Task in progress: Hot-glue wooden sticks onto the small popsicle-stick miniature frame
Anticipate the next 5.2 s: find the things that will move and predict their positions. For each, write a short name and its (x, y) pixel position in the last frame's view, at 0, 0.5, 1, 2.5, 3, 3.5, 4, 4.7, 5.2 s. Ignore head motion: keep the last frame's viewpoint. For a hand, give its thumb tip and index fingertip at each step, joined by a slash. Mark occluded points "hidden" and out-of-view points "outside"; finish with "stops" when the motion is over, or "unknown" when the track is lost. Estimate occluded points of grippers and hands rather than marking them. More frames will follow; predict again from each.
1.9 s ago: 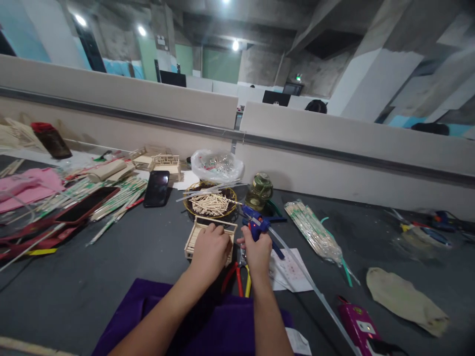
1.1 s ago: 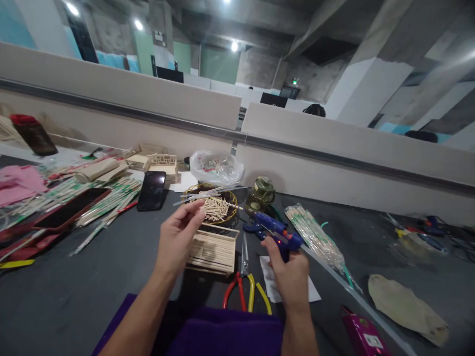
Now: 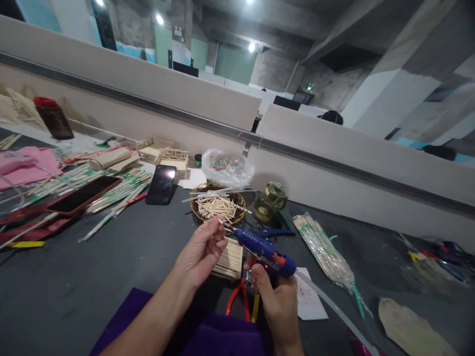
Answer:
blue hot glue gun: (267, 253) (267, 254) (268, 254) (269, 254) (269, 254) (275, 253) (270, 252) (303, 244) (293, 240)
short wooden stick: (221, 222) (223, 224) (223, 224) (223, 222) (224, 223) (226, 227) (227, 229) (246, 236) (247, 241)
left hand: (221, 220)/(220, 220) (222, 220)/(220, 221) (221, 220)/(221, 220) (223, 222)/(225, 217) (223, 220)/(224, 219) (226, 221)/(223, 226) (228, 222)/(220, 232) (246, 240)/(246, 237) (248, 247)/(251, 243)
right hand: (254, 264)/(248, 260) (254, 266)/(249, 259) (255, 267)/(251, 258) (256, 266)/(251, 259) (256, 266)/(248, 264) (263, 264)/(253, 261) (259, 265)/(251, 264) (294, 249)/(283, 247) (287, 241)/(272, 248)

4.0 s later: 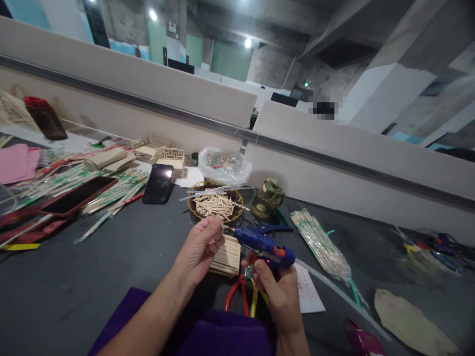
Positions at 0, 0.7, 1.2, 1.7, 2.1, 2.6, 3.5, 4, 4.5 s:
blue hot glue gun: (267, 248) (299, 239) (290, 236) (291, 235) (290, 234) stops
short wooden stick: (223, 226) (243, 233) (244, 238) hidden hidden hidden hidden hidden hidden
left hand: (224, 220)/(217, 230) (243, 236)/(243, 234) (246, 244)/(249, 240) (247, 241)/(248, 238) (247, 238)/(243, 237) (248, 239)/(245, 236) (242, 241)/(245, 238) stops
right hand: (256, 261)/(248, 261) (290, 244)/(280, 242) (283, 237)/(270, 244) (286, 236)/(271, 244) (285, 236)/(270, 245) (285, 237)/(269, 244) (282, 236)/(267, 244) stops

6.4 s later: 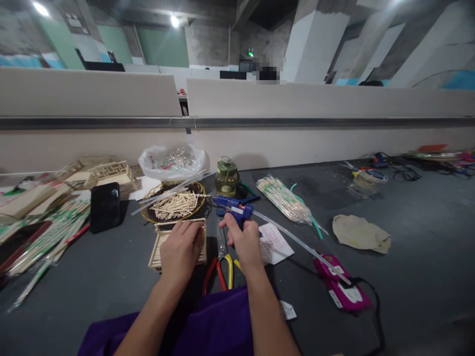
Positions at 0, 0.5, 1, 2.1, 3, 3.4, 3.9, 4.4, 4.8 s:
blue hot glue gun: (235, 208) (232, 210) (231, 210) (232, 210) (243, 217) (241, 214) stops
left hand: (202, 229)/(204, 228) (199, 235)/(204, 227) (199, 236)/(205, 226) (200, 235)/(205, 227) (187, 247)/(194, 242) (120, 222)/(122, 218) (112, 224)/(111, 219) (214, 255)/(210, 260) (127, 223)/(127, 233)
right hand: (227, 213)/(222, 225) (225, 214)/(221, 225) (224, 215)/(220, 227) (226, 214)/(221, 224) (238, 226)/(234, 231) (236, 218)/(234, 225) (234, 216)/(233, 225) stops

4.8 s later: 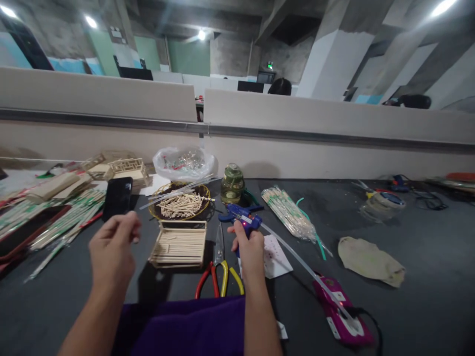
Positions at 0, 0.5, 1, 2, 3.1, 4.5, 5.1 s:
blue hot glue gun: (243, 219) (242, 223) (238, 234) (263, 272) (259, 289) (259, 289) (266, 278)
left hand: (135, 215)/(134, 224) (130, 224)/(132, 223) (128, 221)/(138, 224) (132, 222)/(144, 229) (135, 237)/(159, 233) (116, 266)/(124, 259) (124, 264)/(137, 253)
right hand: (237, 220)/(232, 229) (236, 222)/(233, 231) (238, 237)/(244, 242) (272, 284)/(277, 291) (182, 254)/(180, 255) (214, 285)/(218, 284) (269, 284)/(276, 296)

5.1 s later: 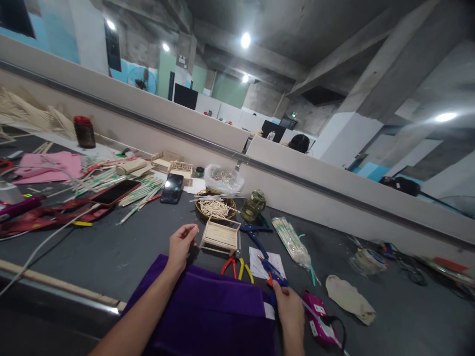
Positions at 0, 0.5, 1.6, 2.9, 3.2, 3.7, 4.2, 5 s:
blue hot glue gun: (275, 274) (283, 275) (242, 242) (228, 247) (228, 247) (232, 247) (258, 251) (282, 277)
right hand: (275, 281)/(276, 293) (282, 282)/(280, 288) (232, 250)/(231, 251) (221, 253)/(216, 256) (222, 252)/(217, 257) (227, 252)/(221, 255) (252, 254)/(245, 253) (279, 284)/(280, 282)

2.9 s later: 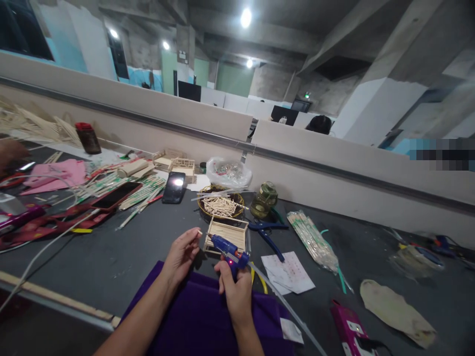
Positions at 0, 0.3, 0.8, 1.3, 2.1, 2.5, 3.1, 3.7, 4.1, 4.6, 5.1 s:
blue hot glue gun: (231, 252) (231, 253) (237, 252) (269, 257) (301, 284) stops
short wooden stick: (200, 233) (200, 233) (202, 235) (203, 233) (195, 233) (196, 232) (196, 231) (200, 199) (205, 177) stops
scissors with red and yellow handles: (244, 265) (244, 265) (244, 265) (244, 265) (244, 265) (244, 265) (252, 266) (258, 227) (226, 200) stops
left hand: (199, 232)/(200, 230) (200, 233)/(200, 229) (203, 236)/(202, 232) (204, 237)/(205, 231) (194, 231)/(194, 231) (194, 232)/(194, 232) (195, 235)/(196, 229) (201, 202)/(200, 199) (210, 175)/(208, 174) (212, 177)/(210, 177) (214, 177)/(213, 177)
right hand: (222, 261)/(218, 263) (222, 260)/(218, 265) (228, 261)/(223, 262) (260, 262)/(252, 259) (298, 296)/(299, 292) (255, 275)/(255, 271) (251, 274)/(257, 269) (246, 225)/(262, 214) (220, 204)/(228, 193) (218, 204)/(225, 192) (219, 203)/(224, 194)

